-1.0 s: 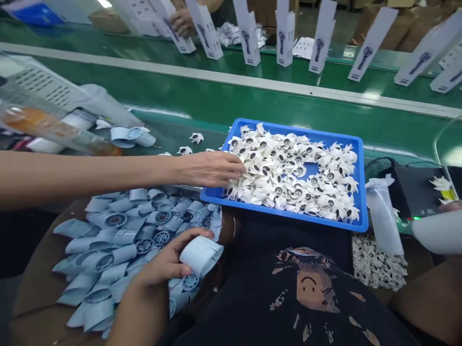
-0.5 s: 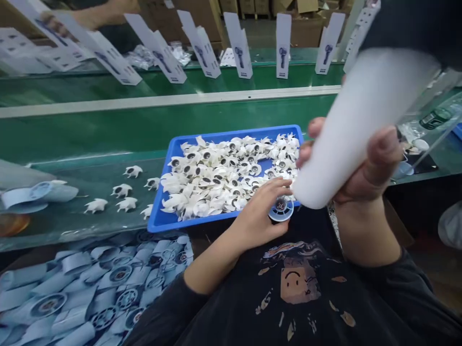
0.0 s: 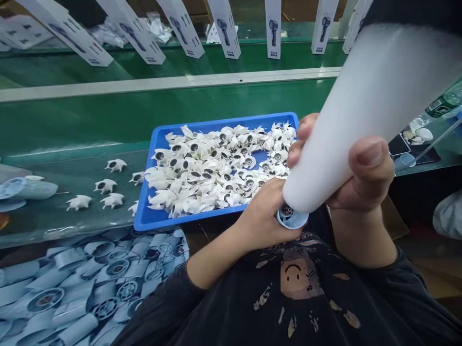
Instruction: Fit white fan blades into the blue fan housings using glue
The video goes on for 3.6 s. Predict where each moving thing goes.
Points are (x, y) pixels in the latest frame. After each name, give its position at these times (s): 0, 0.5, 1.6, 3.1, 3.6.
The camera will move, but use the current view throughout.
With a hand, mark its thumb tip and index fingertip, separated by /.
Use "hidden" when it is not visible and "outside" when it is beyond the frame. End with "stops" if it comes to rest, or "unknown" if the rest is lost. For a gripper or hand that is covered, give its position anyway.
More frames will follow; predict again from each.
light blue fan housing: (292, 216) (291, 214) (206, 172) (220, 204) (229, 192)
white glue dispenser tube: (361, 115) (354, 113) (384, 117) stops
white fan blade: hidden hidden hidden (222, 204) (229, 190)
left hand: (301, 216)/(301, 202) (299, 216)/(299, 201) (221, 178)/(202, 158) (233, 202)/(223, 185) (247, 203)/(229, 176)

